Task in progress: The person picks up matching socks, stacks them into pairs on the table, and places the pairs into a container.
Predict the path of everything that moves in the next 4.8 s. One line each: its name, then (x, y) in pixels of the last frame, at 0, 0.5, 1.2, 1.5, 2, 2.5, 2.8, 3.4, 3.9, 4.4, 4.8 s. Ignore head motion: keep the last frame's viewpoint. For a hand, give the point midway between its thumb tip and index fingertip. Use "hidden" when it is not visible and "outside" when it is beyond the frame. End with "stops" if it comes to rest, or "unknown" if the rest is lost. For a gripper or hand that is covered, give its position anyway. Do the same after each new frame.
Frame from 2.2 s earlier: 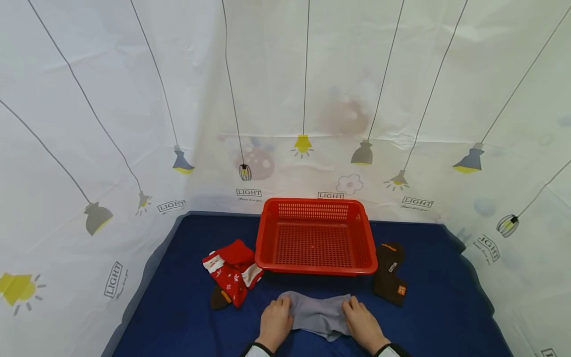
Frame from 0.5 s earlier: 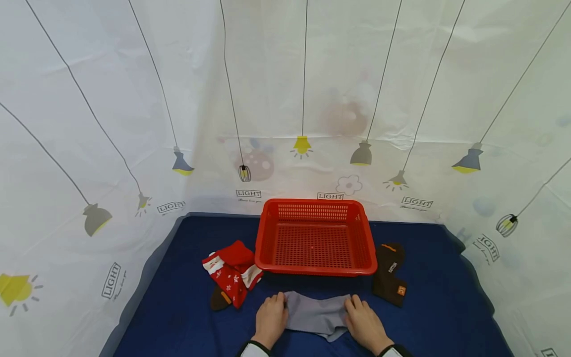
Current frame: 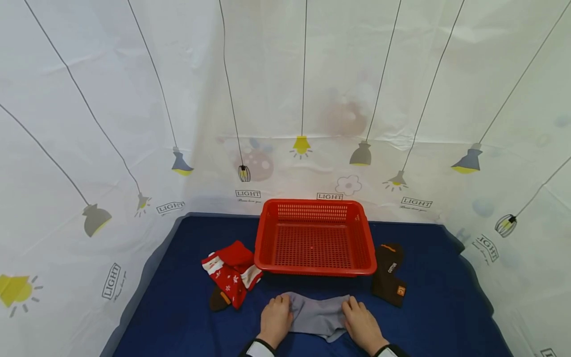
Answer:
pair of gray socks: (317, 316) (316, 316) (315, 315) (316, 315) (315, 314) (316, 315) (316, 314) (316, 315) (316, 315) (317, 310) (317, 303)
left hand: (290, 303) (285, 303) (280, 302) (283, 300) (286, 299) (284, 300) (284, 302) (284, 303) (283, 302) (282, 300) (280, 294)
right hand: (343, 310) (346, 309) (347, 305) (345, 303) (338, 306) (345, 303) (346, 303) (345, 305) (346, 306) (348, 300) (350, 293)

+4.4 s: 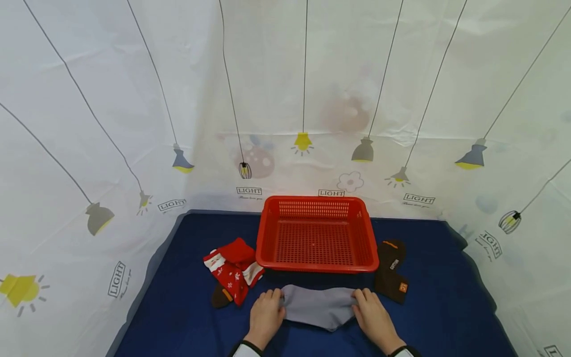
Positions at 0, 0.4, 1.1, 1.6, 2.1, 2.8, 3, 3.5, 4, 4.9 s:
pair of gray socks: (319, 306) (318, 300) (319, 283) (319, 266) (318, 250) (317, 241) stops
left hand: (284, 297) (282, 291) (283, 273) (285, 256) (286, 241) (287, 232) (288, 232) (290, 231) stops
right hand: (350, 297) (352, 291) (354, 273) (352, 255) (349, 238) (345, 230) (345, 230) (344, 229) (340, 228) (339, 228)

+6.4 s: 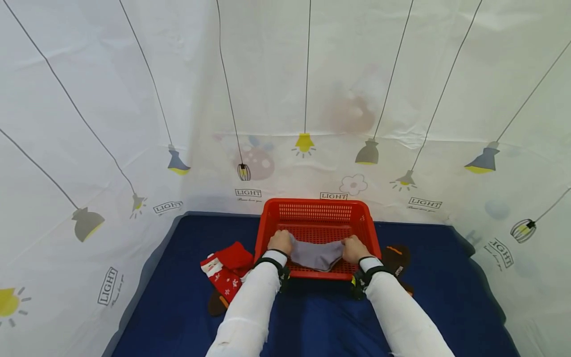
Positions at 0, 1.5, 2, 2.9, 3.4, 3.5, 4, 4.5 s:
left hand: (290, 237) (294, 253) (285, 280) (263, 292) (250, 263) (250, 260) (253, 256) (253, 255)
right hand: (341, 243) (331, 258) (332, 291) (329, 307) (327, 311) stops

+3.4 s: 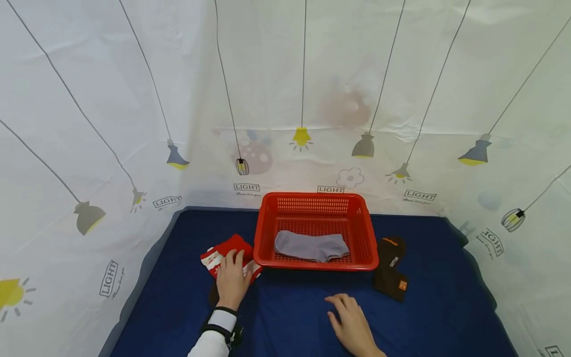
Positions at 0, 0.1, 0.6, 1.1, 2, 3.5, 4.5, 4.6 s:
red Santa sock: (240, 247) (240, 247) (241, 246) (240, 249) (242, 257) (259, 284) (307, 297) (311, 298)
left hand: (249, 256) (249, 253) (252, 249) (252, 249) (248, 249) (265, 282) (307, 288) (309, 287)

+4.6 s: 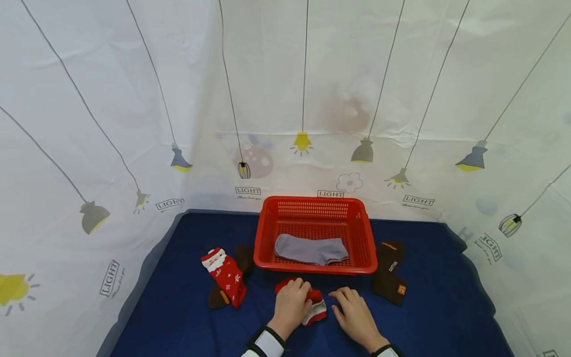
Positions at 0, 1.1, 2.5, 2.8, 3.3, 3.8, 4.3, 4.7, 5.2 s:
left hand: (308, 289) (311, 292) (293, 291) (292, 291) (291, 291) (290, 293) (284, 292) (282, 292) (280, 299)
right hand: (329, 296) (327, 300) (310, 312) (309, 312) (309, 312) (312, 310) (325, 308) (331, 303) (337, 301)

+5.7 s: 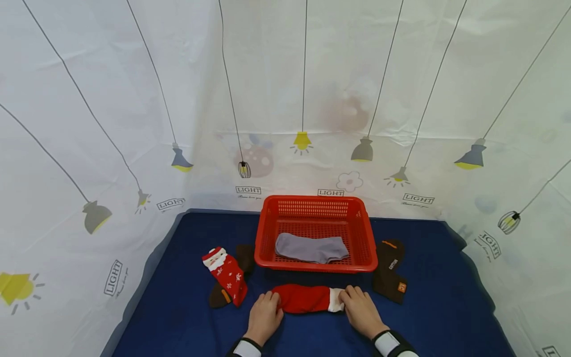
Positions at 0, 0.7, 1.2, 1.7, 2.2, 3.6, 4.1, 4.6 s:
red Santa sock: (307, 298) (308, 301) (307, 301) (307, 301) (308, 301) (312, 315) (311, 316) (310, 306)
right hand: (341, 298) (338, 301) (338, 305) (337, 304) (339, 302) (342, 311) (342, 308) (340, 295)

